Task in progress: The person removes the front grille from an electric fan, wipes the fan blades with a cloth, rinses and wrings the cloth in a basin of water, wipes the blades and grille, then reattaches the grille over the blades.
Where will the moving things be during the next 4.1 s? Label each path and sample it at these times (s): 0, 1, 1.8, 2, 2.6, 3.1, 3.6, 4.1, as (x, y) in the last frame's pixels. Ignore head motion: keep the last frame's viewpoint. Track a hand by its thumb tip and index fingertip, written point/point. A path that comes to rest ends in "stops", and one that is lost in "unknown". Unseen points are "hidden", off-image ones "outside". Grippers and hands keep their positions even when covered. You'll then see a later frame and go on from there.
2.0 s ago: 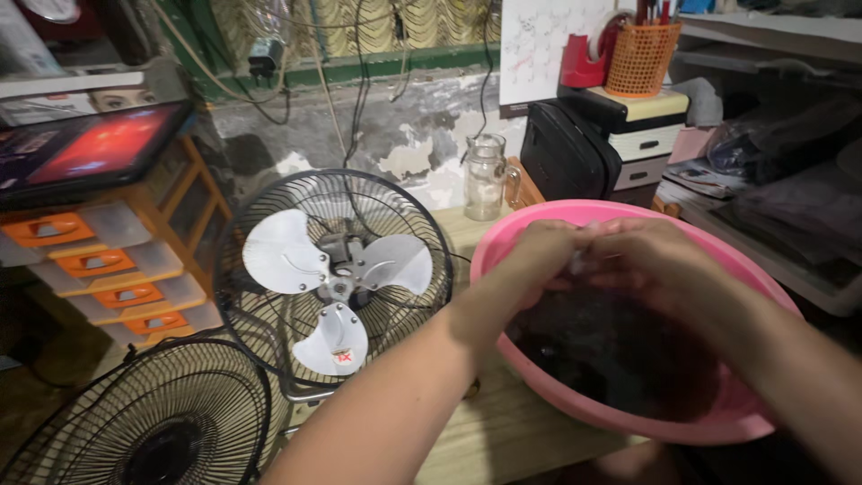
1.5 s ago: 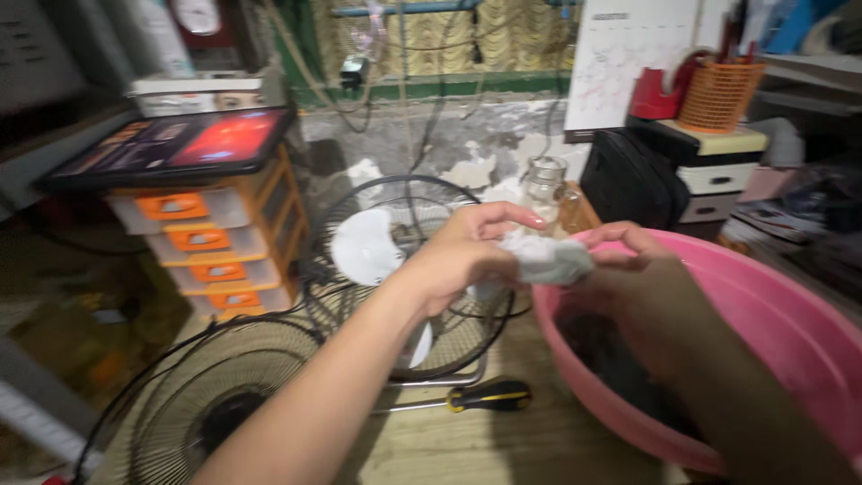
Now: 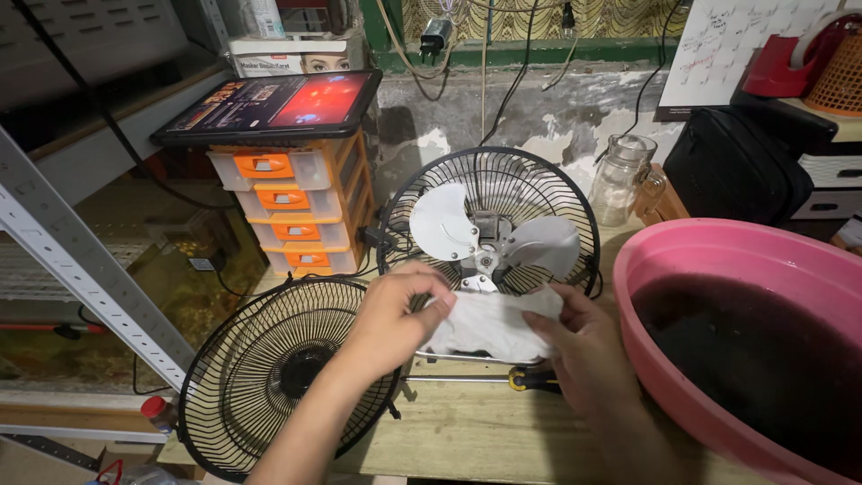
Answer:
white cloth: (493, 326) (462, 296) (479, 273) (484, 292) (481, 325) (472, 310) (466, 308) (454, 314)
left hand: (455, 297)/(452, 296) (440, 271)/(426, 293) (445, 288)/(457, 312) (444, 294)/(462, 312) (440, 319)/(438, 317) (439, 306)/(452, 326) (432, 309)/(454, 329) (416, 303)/(444, 320)
right hand: (535, 315)/(534, 292) (476, 307)/(482, 285) (471, 325)/(475, 274) (468, 363)/(470, 312) (488, 378)/(474, 345) (477, 383)/(470, 342) (466, 378)/(463, 316) (456, 392)/(464, 319)

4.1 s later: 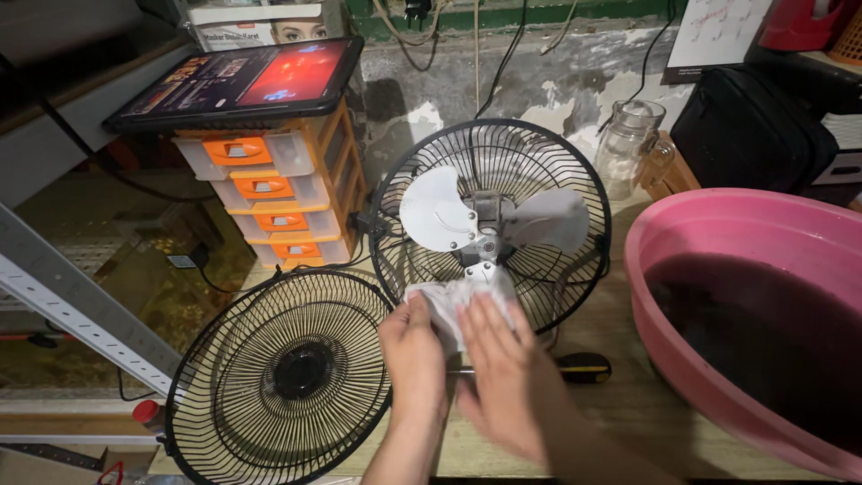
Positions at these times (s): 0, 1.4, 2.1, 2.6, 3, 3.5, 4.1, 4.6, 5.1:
white cloth: (455, 303) (435, 286) (434, 285) (429, 266) (437, 300) (435, 299) (437, 301) (466, 316) (469, 309)
left hand: (414, 293)/(445, 309) (390, 271)/(420, 298) (385, 260)/(416, 275) (381, 251)/(415, 258) (396, 256)/(424, 252) (405, 284)/(430, 281) (401, 287)/(424, 321) (441, 315)/(433, 299) (422, 313)/(424, 287)
right hand: (461, 385)/(466, 309) (440, 369)/(462, 281) (433, 387)/(468, 305) (428, 353)/(455, 273) (433, 411)/(456, 328) (431, 406)/(452, 336) (431, 384)/(452, 318) (458, 396)/(497, 329) (479, 312)/(477, 289)

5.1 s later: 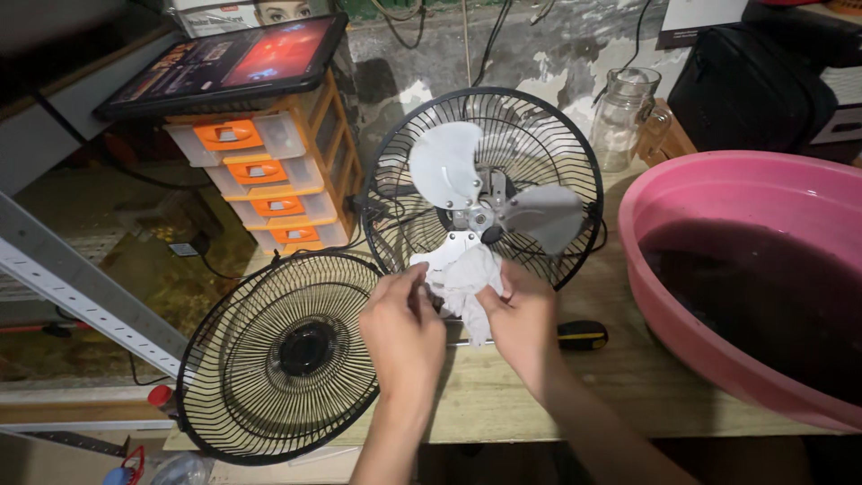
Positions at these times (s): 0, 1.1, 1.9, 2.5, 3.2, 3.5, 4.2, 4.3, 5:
white cloth: (467, 286) (491, 301) (524, 294) (509, 317) (502, 258) (512, 273) (483, 276) (486, 281) (492, 282)
left hand: (419, 290)/(421, 264) (431, 281)/(430, 277) (415, 276)/(420, 272) (396, 236)/(390, 234) (442, 233)/(417, 190) (433, 226)/(425, 180) (432, 226)/(429, 184) (429, 220)/(426, 177) (435, 225)/(423, 183)
right hand: (477, 287)/(475, 265) (505, 314)/(511, 308) (533, 309)/(525, 285) (511, 327)/(506, 305) (508, 254)/(508, 228) (517, 272)/(510, 249) (492, 262)/(491, 249) (495, 276)/(498, 259) (499, 273)/(499, 250)

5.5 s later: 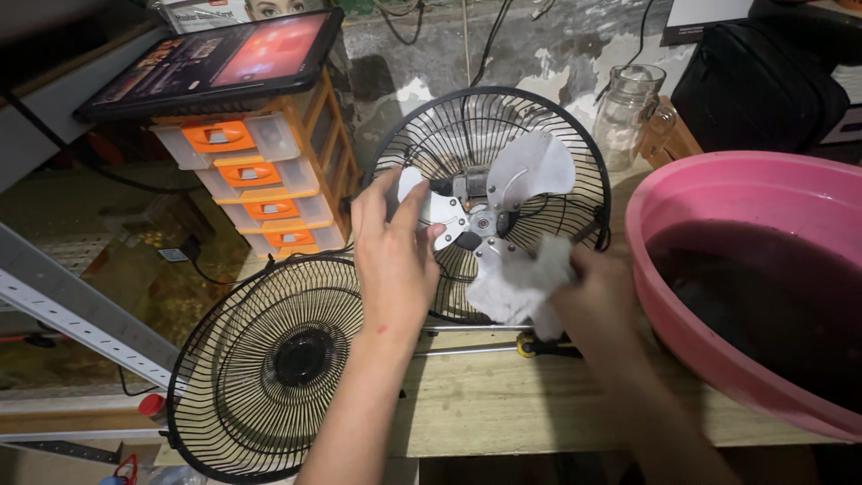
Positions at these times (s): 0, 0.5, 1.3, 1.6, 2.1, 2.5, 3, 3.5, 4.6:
white cloth: (536, 283) (515, 312) (496, 292) (536, 304) (503, 300) (541, 305) (516, 245) (505, 286) (534, 302)
left hand: (435, 228)/(423, 184) (432, 218)/(427, 176) (438, 222)/(423, 178) (433, 227)/(413, 187) (435, 236)/(409, 198) (434, 204)/(408, 172) (479, 254)/(464, 200) (463, 260)/(474, 221) (453, 260)/(475, 220)
right hand: (542, 280)/(537, 259) (545, 329)/(531, 298) (504, 294)/(501, 279) (560, 309)/(560, 288) (501, 302)/(531, 271) (553, 313)/(578, 274) (529, 294)/(509, 258) (522, 278)/(498, 247) (568, 302)/(573, 267)

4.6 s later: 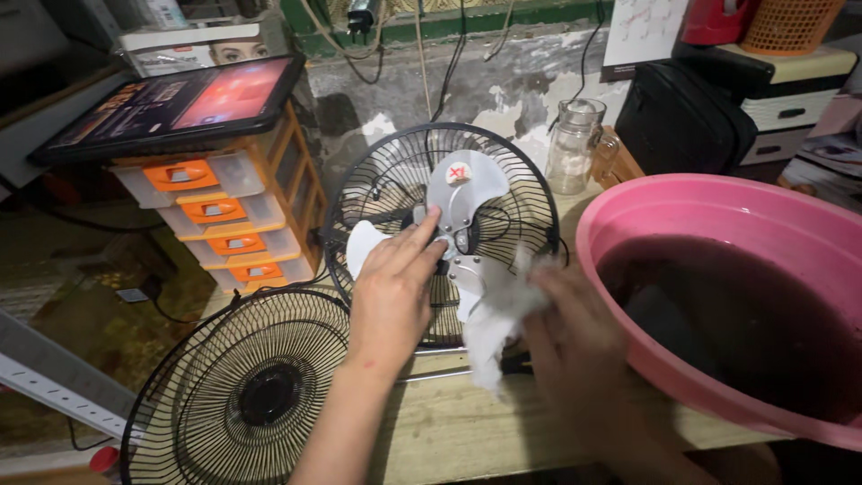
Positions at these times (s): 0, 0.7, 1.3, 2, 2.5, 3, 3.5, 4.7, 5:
white cloth: (498, 321) (517, 339) (491, 300) (455, 313) (538, 361) (553, 403) (514, 401) (510, 394) (518, 395)
black and yellow screwdriver: (471, 369) (471, 369) (471, 369) (471, 369) (471, 369) (471, 369) (471, 369) (492, 370) (511, 372)
left hand: (419, 284)/(438, 244) (432, 274)/(438, 249) (440, 251)/(428, 221) (388, 243)/(352, 206) (374, 245)/(361, 223) (326, 200)/(304, 192) (332, 212)/(321, 220) (337, 208)/(327, 195) (337, 213)/(328, 199)
right hand: (530, 319)/(533, 284) (539, 326)/(547, 299) (510, 326)/(505, 284) (479, 355)/(467, 333) (578, 367)/(567, 348) (553, 385)/(550, 372) (511, 401)/(506, 349) (529, 388)/(510, 351) (547, 376)/(536, 353)

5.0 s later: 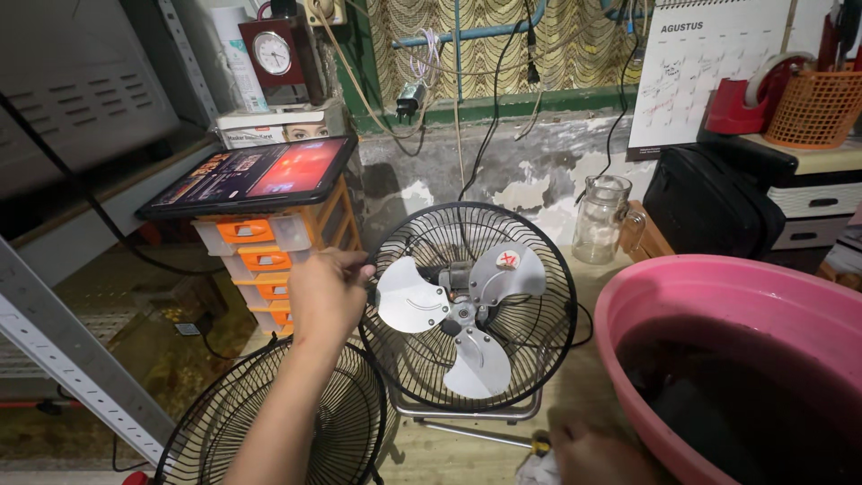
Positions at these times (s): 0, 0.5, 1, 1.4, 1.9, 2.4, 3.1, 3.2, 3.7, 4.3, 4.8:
white cloth: (539, 470) (552, 471) hidden hidden hidden (608, 360) (635, 269) (628, 267) (647, 358) (684, 345) (531, 315)
electric fan with three silver blades: (463, 313) (465, 311) (466, 312) (467, 311) (469, 311) (474, 313) (485, 329) (484, 331) (490, 333) (497, 332) (480, 328)
black and yellow screwdriver: (523, 441) (545, 442) (536, 450) (593, 429) hidden hidden hidden hidden hidden hidden hidden
left hand: (371, 268)/(365, 255) (382, 241)/(377, 225) (379, 249)/(375, 238) (380, 248)/(376, 236) (395, 233)/(393, 223) (419, 225)/(416, 217) (422, 238)/(420, 236) (419, 245)/(415, 251) (416, 274)/(403, 267) (418, 314)/(401, 267) (417, 303)/(401, 238)
right hand: (570, 452)/(560, 425) (573, 447)/(564, 419) (569, 444)/(561, 416) (557, 420)/(549, 390) (567, 413)/(561, 386) (661, 344)/(651, 323) (639, 286)/(619, 249) (643, 293)/(618, 256) (672, 367)/(655, 308) (662, 388)/(660, 344) (547, 334)/(530, 306)

